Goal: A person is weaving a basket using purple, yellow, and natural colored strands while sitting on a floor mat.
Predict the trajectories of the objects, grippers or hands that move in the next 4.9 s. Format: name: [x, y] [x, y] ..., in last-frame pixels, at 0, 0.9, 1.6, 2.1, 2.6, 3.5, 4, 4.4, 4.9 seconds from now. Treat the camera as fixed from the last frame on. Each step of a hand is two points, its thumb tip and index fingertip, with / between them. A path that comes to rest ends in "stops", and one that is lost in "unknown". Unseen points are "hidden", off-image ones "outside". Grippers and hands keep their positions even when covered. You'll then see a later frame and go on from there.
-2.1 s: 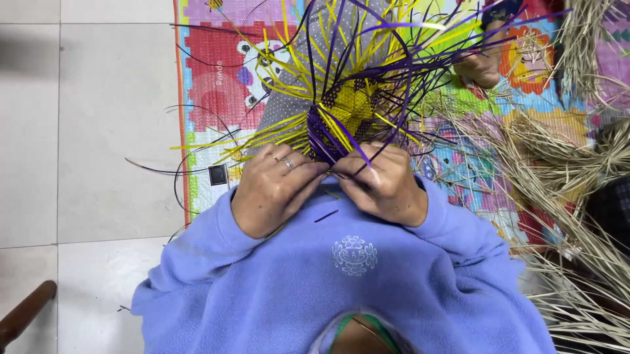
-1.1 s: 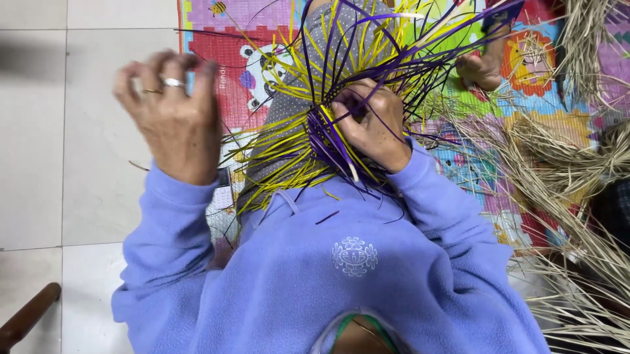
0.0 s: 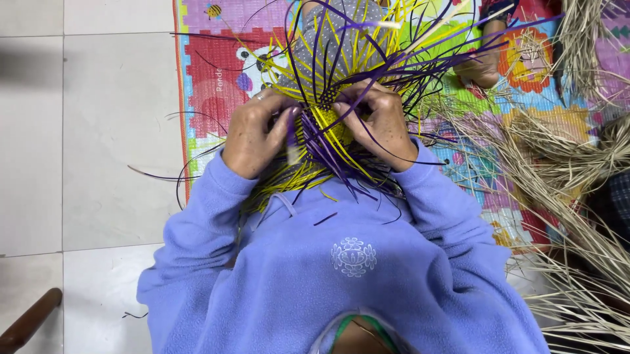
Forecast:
purple and yellow partly woven basket: [340, 126] [359, 119] [343, 127] [346, 121] [358, 109] [340, 109] [346, 108] stops
left hand: [293, 112]/[296, 110] [279, 110]/[277, 103] [292, 131]/[291, 128] [283, 121]/[281, 122] [269, 124]/[264, 121] [221, 126]/[220, 132] [211, 138]/[216, 142] [212, 127]/[216, 135] [210, 114]/[203, 106]
right hand: [338, 105]/[341, 105] [334, 108]/[338, 107] [334, 127]/[334, 120] [337, 116]/[335, 116] [350, 105]/[345, 100] [335, 91]/[342, 90] [342, 83]/[350, 85] [340, 88]/[352, 102] [340, 97]/[343, 99]

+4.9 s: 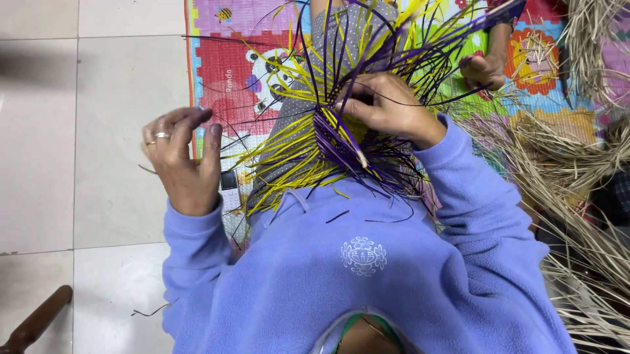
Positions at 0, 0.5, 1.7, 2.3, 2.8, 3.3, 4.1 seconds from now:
left hand: [217, 124]/[210, 116] [312, 160]/[313, 151] [330, 136]/[328, 137] [322, 140]/[319, 140] [324, 140]/[323, 140] [327, 149]/[328, 143] [324, 168]/[330, 163]
right hand: [344, 107]/[346, 108] [341, 111]/[336, 103] [430, 118]/[428, 115] outside [555, 134]/[555, 125] [381, 122]/[369, 118] [624, 167]/[629, 150]

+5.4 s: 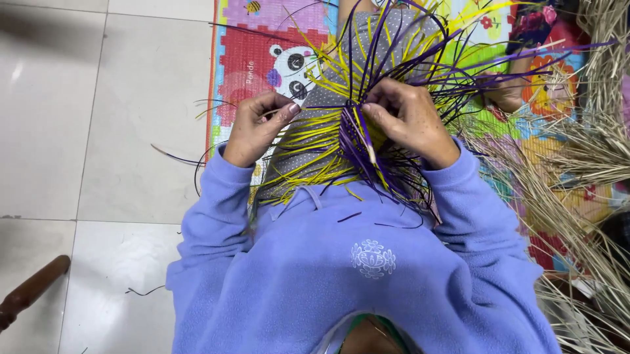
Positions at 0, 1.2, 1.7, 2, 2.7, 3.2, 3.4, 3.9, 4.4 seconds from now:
left hand: [297, 107]/[295, 111] [217, 118]/[208, 118] [210, 121]/[197, 125] [211, 122]/[196, 126] [225, 118]/[209, 119] [220, 117]/[205, 120] [225, 117]/[211, 118] [215, 108]/[204, 100] [343, 116]/[331, 106]

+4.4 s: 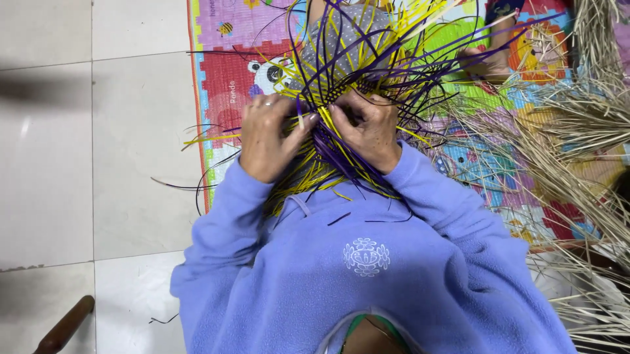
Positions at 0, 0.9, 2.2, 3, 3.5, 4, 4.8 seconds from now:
left hand: [311, 118]/[299, 110] [312, 120]/[311, 119] [317, 118]/[313, 117] [313, 110]/[313, 104] [312, 111]/[303, 111] [311, 116]/[304, 121] [307, 119]/[305, 134]
right hand: [333, 107]/[335, 109] [321, 124]/[314, 124] [328, 117]/[323, 119] [331, 138]/[334, 139] [313, 172]/[321, 157] [334, 156]/[334, 153] [318, 126]/[318, 120]

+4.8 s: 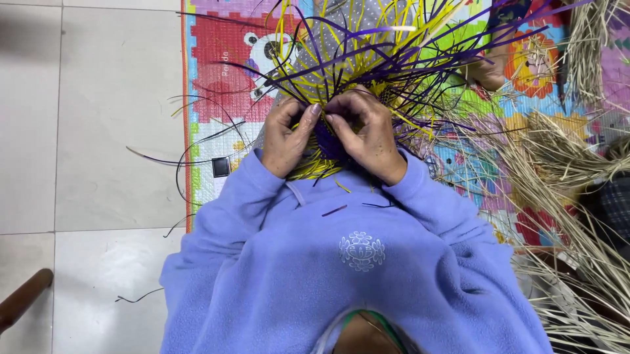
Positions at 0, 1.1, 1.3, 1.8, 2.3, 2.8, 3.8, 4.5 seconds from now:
left hand: [314, 108]/[310, 123] [327, 110]/[322, 109] [328, 111]/[327, 110] [328, 117]/[324, 120] [326, 117]/[324, 117] [325, 117]/[323, 114] [322, 117]/[315, 120] [318, 117]/[315, 122]
right hand: [328, 116]/[329, 110] [332, 121]/[337, 116] [333, 121]/[341, 120] [335, 123]/[341, 127] [336, 129]/[340, 126] [340, 107]/[326, 102] [334, 119]/[325, 109] [329, 104]/[335, 104]

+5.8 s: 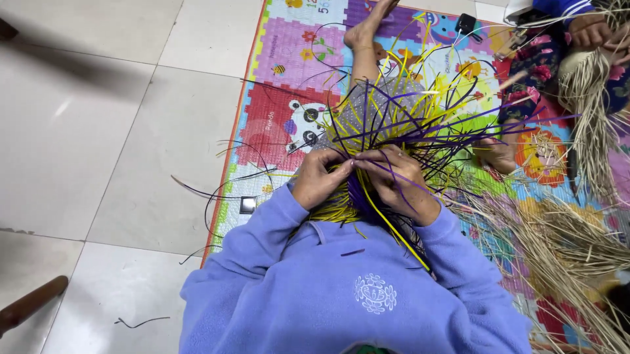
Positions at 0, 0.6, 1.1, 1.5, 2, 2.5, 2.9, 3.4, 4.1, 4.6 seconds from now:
left hand: [351, 163]/[349, 167] [359, 173]/[354, 171] [352, 166]/[350, 165] [345, 172]/[345, 174] [344, 166]/[342, 169] [345, 170]/[341, 179] [348, 176]/[345, 179] [347, 172]/[349, 174] [354, 170]/[353, 171] [354, 173]/[351, 172]
right hand: [368, 167]/[356, 166] [364, 165]/[355, 155] [368, 202]/[380, 202] [361, 175]/[364, 168] [363, 178]/[366, 166] [360, 180]/[361, 168] [360, 171]/[356, 166] [362, 178]/[356, 179] [362, 165]/[359, 162] [368, 163]/[358, 163]

